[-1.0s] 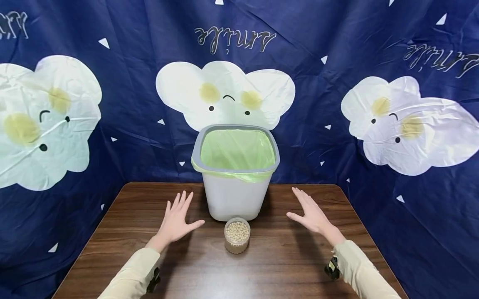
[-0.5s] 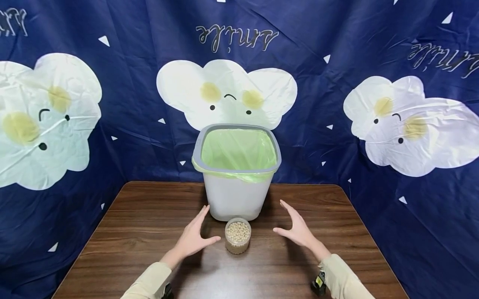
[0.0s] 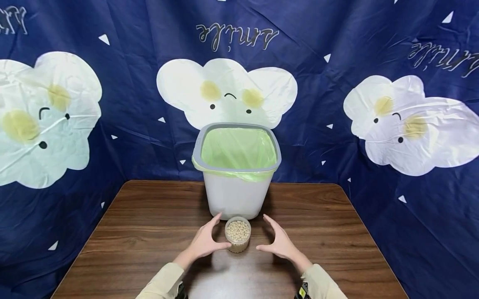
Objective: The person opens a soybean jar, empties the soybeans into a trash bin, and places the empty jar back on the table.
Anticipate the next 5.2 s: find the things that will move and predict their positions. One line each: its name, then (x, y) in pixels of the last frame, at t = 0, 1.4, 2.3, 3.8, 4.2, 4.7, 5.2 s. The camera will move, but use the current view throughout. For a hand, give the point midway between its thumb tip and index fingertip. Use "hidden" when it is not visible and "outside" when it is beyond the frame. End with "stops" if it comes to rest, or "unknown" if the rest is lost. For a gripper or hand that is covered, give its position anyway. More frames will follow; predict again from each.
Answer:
clear plastic jar: (238, 237) (238, 235) (242, 227) (236, 224) (235, 223) (238, 218) (242, 225)
round translucent jar lid: (238, 229) (238, 230) (243, 218) (239, 213) (237, 211) (239, 209) (243, 216)
left hand: (220, 229) (228, 231) (233, 221) (230, 211) (229, 211) (231, 209) (228, 217)
right hand: (254, 232) (231, 235) (237, 225) (231, 217) (230, 217) (233, 213) (236, 221)

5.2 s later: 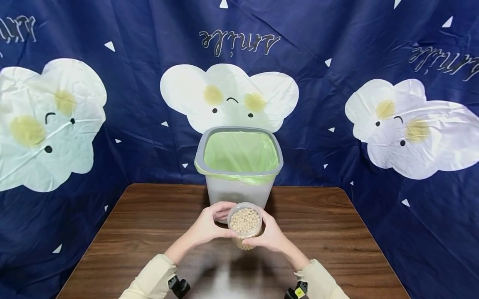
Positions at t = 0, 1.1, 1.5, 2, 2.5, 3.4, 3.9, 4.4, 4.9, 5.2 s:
clear plastic jar: (245, 228) (245, 227) (242, 237) (245, 227) (246, 233) (244, 231) (245, 227) (248, 228) (253, 229) (257, 230)
round translucent jar lid: (245, 219) (247, 217) (242, 228) (245, 218) (246, 225) (244, 223) (245, 218) (233, 209) (212, 207) (198, 211)
left hand: (230, 220) (229, 219) (229, 226) (233, 220) (230, 224) (234, 223) (235, 219) (224, 211) (203, 208) (188, 212)
right hand: (238, 224) (239, 222) (235, 233) (238, 224) (239, 229) (237, 226) (239, 223) (240, 223) (246, 225) (250, 226)

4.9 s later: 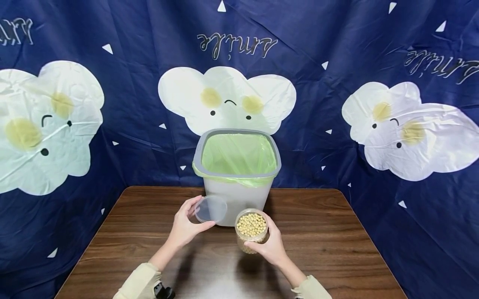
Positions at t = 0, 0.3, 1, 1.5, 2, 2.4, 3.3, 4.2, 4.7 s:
clear plastic jar: (251, 231) (255, 232) (260, 233) (261, 235) (265, 232) (267, 230) (273, 228) (299, 186) (301, 160)
round translucent jar lid: (210, 209) (196, 214) (174, 230) (181, 239) stops
left hand: (201, 210) (186, 214) (166, 230) (172, 238) (170, 240) (169, 237) (184, 177) (196, 164) (196, 164)
right hand: (245, 227) (248, 228) (254, 229) (254, 230) (259, 228) (261, 226) (267, 224) (294, 182) (295, 156)

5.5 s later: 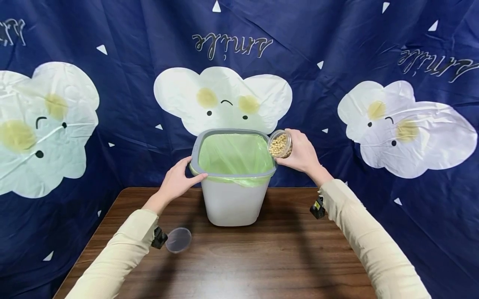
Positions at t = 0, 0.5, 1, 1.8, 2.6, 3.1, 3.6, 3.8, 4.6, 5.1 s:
clear plastic jar: (283, 145) (278, 145) (278, 144) (275, 141) (276, 141) (275, 140) (275, 140) (275, 140) (273, 141) (270, 142)
right hand: (274, 145) (271, 145) (272, 143) (267, 142) (268, 141) (268, 141) (268, 141) (268, 141) (266, 143) (263, 143)

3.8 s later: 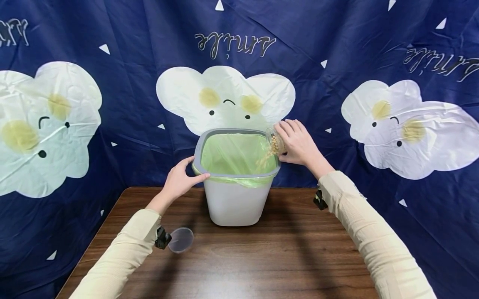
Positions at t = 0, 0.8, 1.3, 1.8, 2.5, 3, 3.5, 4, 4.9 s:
clear plastic jar: (278, 140) (276, 141) (273, 142) (272, 143) (270, 142) (271, 140) (270, 144) (268, 144) (297, 147)
right hand: (271, 141) (268, 143) (266, 143) (265, 144) (263, 142) (265, 141) (265, 140) (261, 140) (291, 148)

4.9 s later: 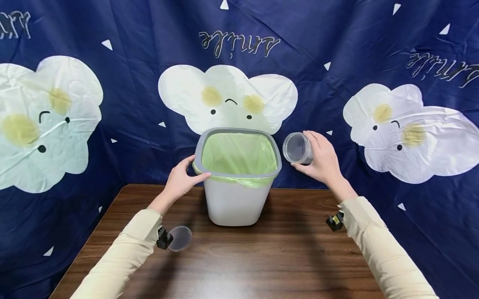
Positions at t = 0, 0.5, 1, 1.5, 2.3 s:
clear plastic jar: (299, 148) (316, 165) (318, 185) (313, 203) (303, 231)
right hand: (292, 149) (311, 165) (313, 185) (308, 204) (300, 230)

